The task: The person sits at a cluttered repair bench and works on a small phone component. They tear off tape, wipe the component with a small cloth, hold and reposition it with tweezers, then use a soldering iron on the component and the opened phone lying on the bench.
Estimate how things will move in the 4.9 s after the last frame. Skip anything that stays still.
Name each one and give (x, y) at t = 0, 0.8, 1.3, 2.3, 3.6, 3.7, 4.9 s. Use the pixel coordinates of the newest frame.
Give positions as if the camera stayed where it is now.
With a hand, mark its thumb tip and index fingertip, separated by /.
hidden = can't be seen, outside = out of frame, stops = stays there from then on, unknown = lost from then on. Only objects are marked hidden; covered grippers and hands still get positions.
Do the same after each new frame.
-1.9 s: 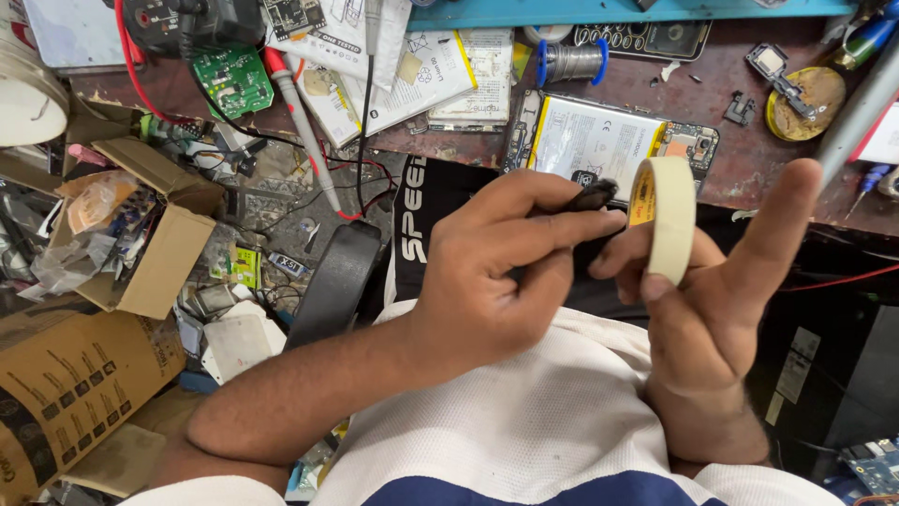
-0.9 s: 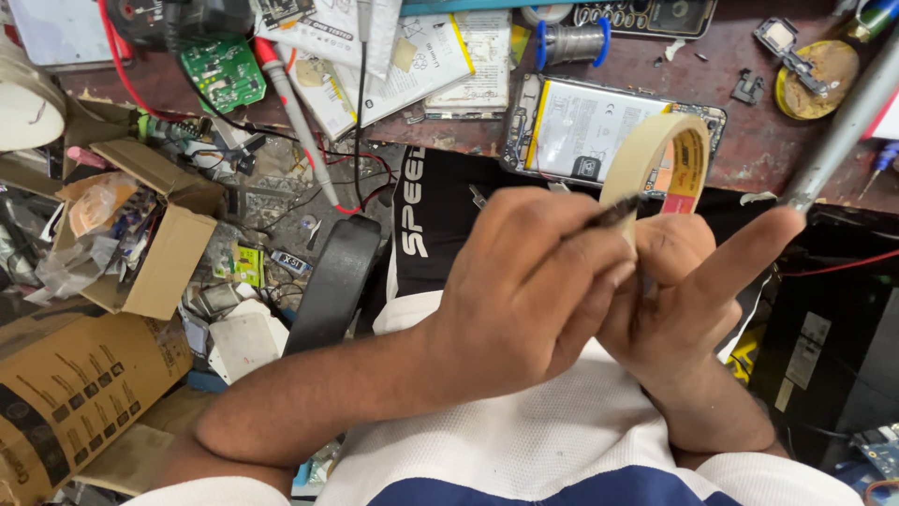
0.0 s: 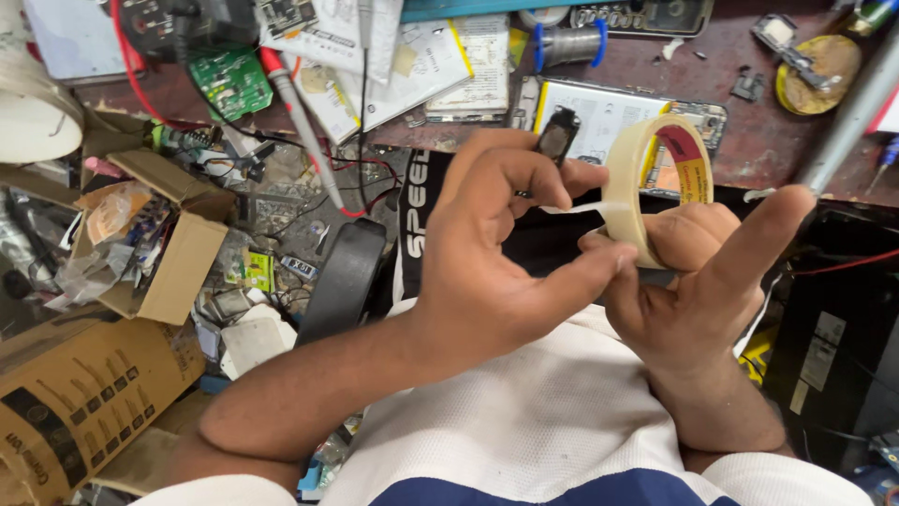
small black phone speaker module: (556, 138) (515, 158) (509, 96) (569, 148) (575, 156) (581, 163) (608, 204)
strip of masking tape: (579, 208) (524, 214) (520, 146) (594, 221) (666, 208) (659, 219) (616, 239)
left hand: (615, 248)/(560, 207) (565, 208)/(504, 219) (543, 170)/(503, 153) (570, 183)/(573, 192) (588, 205)/(568, 112) (593, 213)/(573, 122) (591, 235)/(605, 158)
right hand: (608, 237)/(793, 211) (581, 202)/(688, 233) (801, 94)/(844, 86) (589, 224)/(624, 214) (675, 207)/(680, 191) (672, 208)/(672, 203) (622, 232)/(646, 192)

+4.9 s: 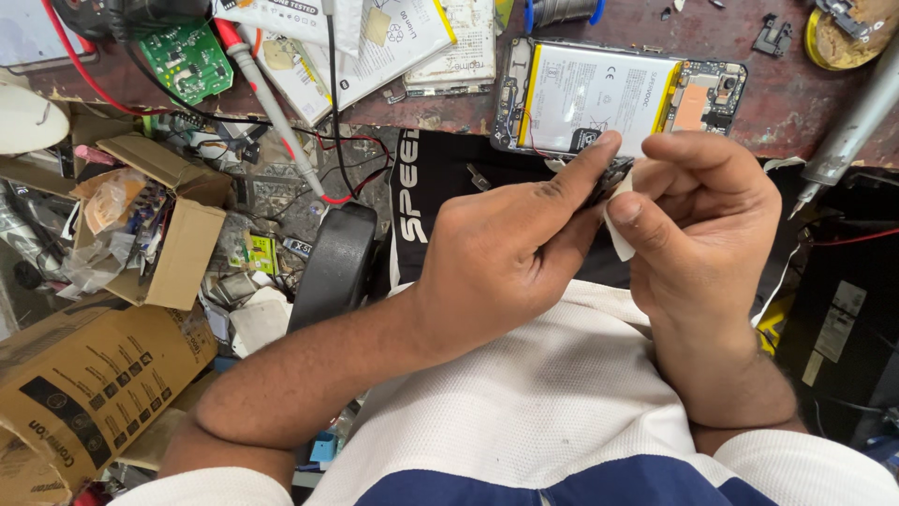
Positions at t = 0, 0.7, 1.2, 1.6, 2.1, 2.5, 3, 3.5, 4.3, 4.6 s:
small black phone speaker module: (610, 181) (611, 171) (614, 179) (614, 182) (612, 183) (618, 185) (621, 196) (607, 185) (587, 163) (579, 155)
strip of masking tape: (620, 218) (611, 214) (618, 220) (614, 223) (615, 223) (610, 230) (620, 242) (610, 235) (586, 209) (588, 204)
left hand: (591, 215)/(606, 130) (585, 208)/(598, 132) (590, 215)/(612, 142) (591, 217)/(615, 142) (589, 219)/(609, 144) (588, 217)/(618, 152) (586, 244)/(624, 176) (591, 210)/(606, 175) (576, 186)/(577, 160) (573, 182)/(576, 159)
right hand: (626, 210)/(653, 164) (627, 199)/(641, 175) (628, 206)/(648, 170) (623, 208)/(648, 171) (623, 206)/(649, 172) (622, 203)/(647, 166) (622, 205)/(648, 164) (617, 199)/(631, 158) (592, 198)/(619, 151) (594, 199)/(627, 143)

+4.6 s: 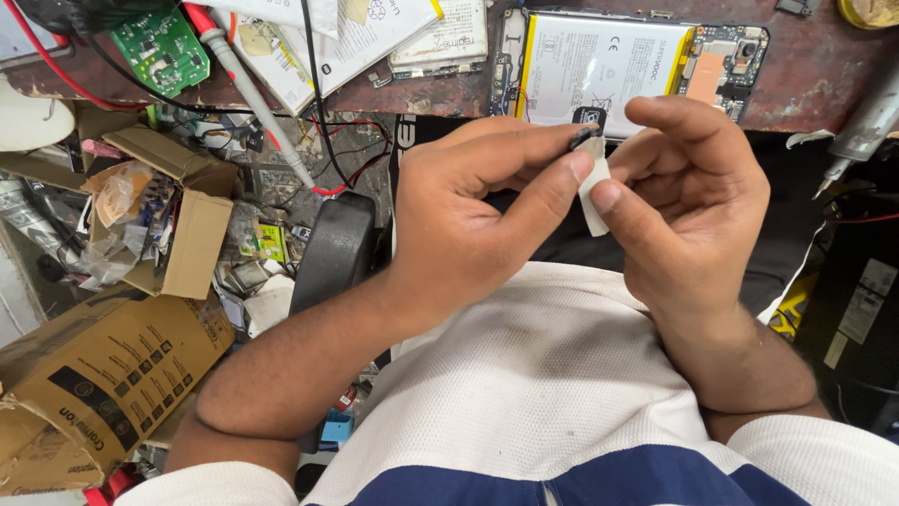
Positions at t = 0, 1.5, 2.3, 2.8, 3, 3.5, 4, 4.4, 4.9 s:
small black phone speaker module: (583, 138) (597, 149) (613, 173) stops
strip of masking tape: (594, 190) (690, 211) (622, 208) (620, 207) (618, 208) (615, 205) (611, 204) (625, 208) (612, 212)
left hand: (577, 168)/(580, 143) (590, 188)/(604, 140) (604, 208)/(617, 161) (596, 208)/(612, 168) (597, 208)/(614, 164) (597, 205)/(610, 166) (592, 197)/(609, 161) (592, 200)/(609, 167) (592, 204)/(606, 172)
right hand: (601, 184)/(636, 122) (680, 207)/(731, 135) (631, 186)/(689, 122) (629, 195)/(692, 129) (628, 190)/(697, 125) (618, 179)/(688, 111) (622, 180)/(686, 96) (625, 188)/(706, 94) (615, 185)/(699, 96)

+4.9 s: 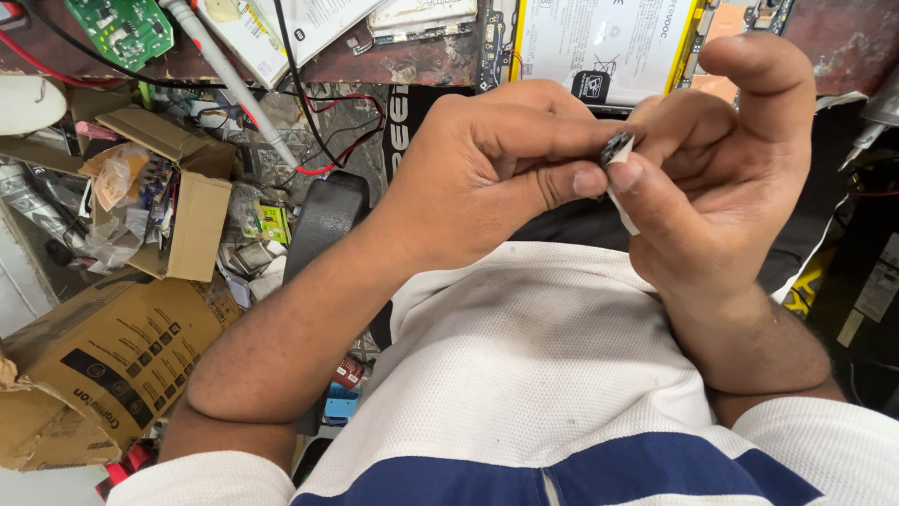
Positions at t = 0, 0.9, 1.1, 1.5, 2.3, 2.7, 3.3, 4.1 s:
small black phone speaker module: (614, 149) (579, 124) (582, 112) (581, 114) (547, 128) (555, 139) (566, 112) (579, 77)
strip of masking tape: (620, 190) (593, 167) (594, 162) (590, 159) (600, 133) (595, 132) (584, 144) (537, 87)
left hand: (598, 182)/(614, 147) (587, 143)/(603, 132) (575, 130)/(599, 117) (580, 135)/(596, 107) (560, 137)/(567, 104) (576, 143)/(585, 124) (566, 147)/(579, 136) (555, 106)/(555, 51)
right hand: (624, 161)/(718, 61) (591, 140)/(656, 35) (602, 150)/(666, 31) (590, 145)/(663, 23) (598, 141)/(633, 88) (604, 130)/(622, 125) (592, 129)/(615, 132) (825, 64)/(849, 30)

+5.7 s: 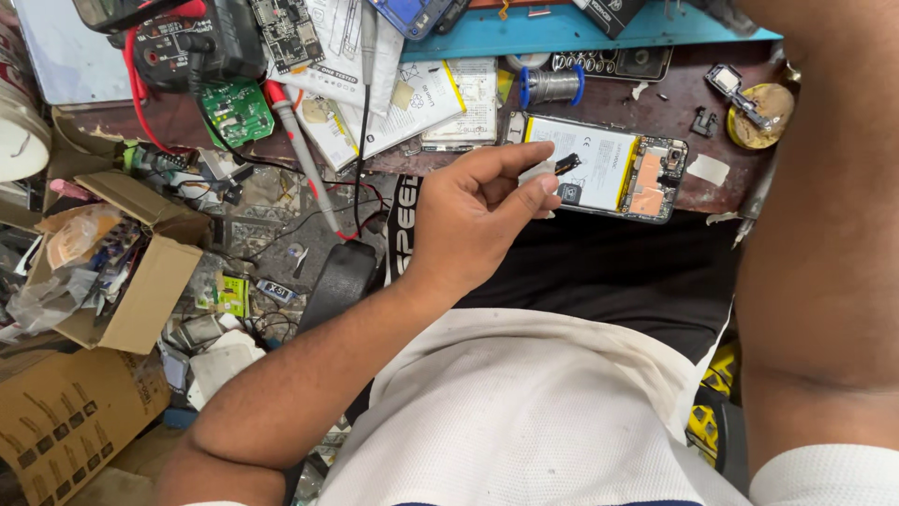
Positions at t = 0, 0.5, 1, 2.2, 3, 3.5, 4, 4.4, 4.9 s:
small black phone speaker module: (565, 166) (556, 175) (582, 191) (561, 170) (597, 207) (598, 228) (487, 192) (518, 246) hidden
strip of masking tape: (537, 173) (530, 180) (557, 195) (544, 184) (576, 223) (586, 244) (486, 205) (552, 214) (621, 223)
metal bent-tip tweezers: hidden hidden hidden (823, 121) (727, 321) (699, 341) (653, 344) (688, 359) (716, 340)
left hand: (545, 184)/(548, 151) (541, 188)/(544, 157) (568, 203)/(573, 178) (554, 199)/(544, 165) (570, 241)/(572, 204) (580, 264)/(567, 235) (496, 219)/(476, 180) (520, 260)/(515, 239) (615, 265)/(603, 270)

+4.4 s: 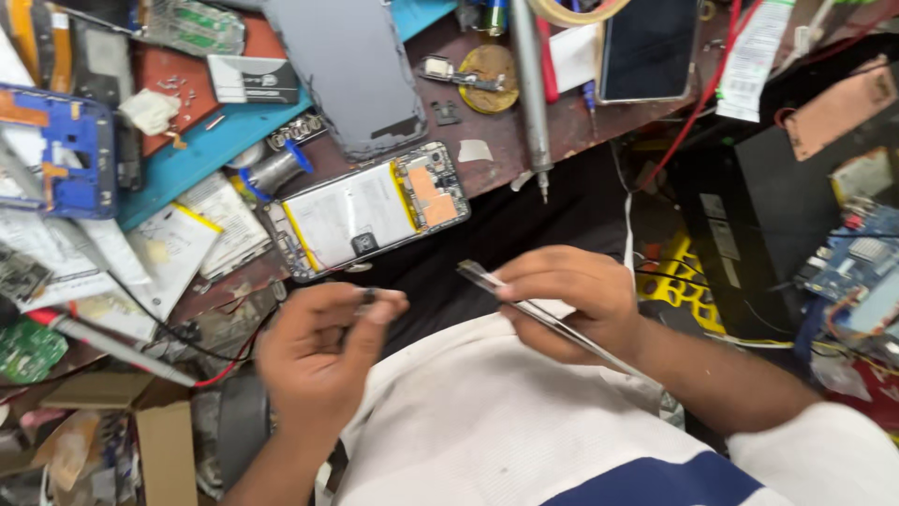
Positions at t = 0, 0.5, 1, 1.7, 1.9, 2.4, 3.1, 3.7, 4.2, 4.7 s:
strip of masking tape: (376, 256) (459, 218) (517, 191) (552, 226) (553, 242) (543, 256) (565, 241) (560, 253) (541, 238) (587, 239)
metal bent-tip tweezers: (555, 323) (604, 271) (608, 274) (647, 263) (649, 260) (658, 281) (679, 263) (675, 293) (716, 237) (696, 260)
left hand: (377, 309)/(362, 293) (498, 243)/(492, 252) (511, 204)/(515, 205) (540, 250)/(537, 240) (548, 259)/(541, 251) (541, 266)/(533, 269) (556, 264)/(552, 247) (552, 262)/(544, 256) (536, 255)/(527, 253) (576, 249)/(566, 248)
right hand: (509, 307)/(506, 290) (561, 241)/(573, 229) (562, 244)/(575, 234) (603, 262)/(602, 250) (606, 267)/(603, 250) (588, 285)/(578, 271) (610, 263)/(604, 254) (591, 287)/(587, 277) (662, 243)/(651, 225) (639, 255)/(634, 246)

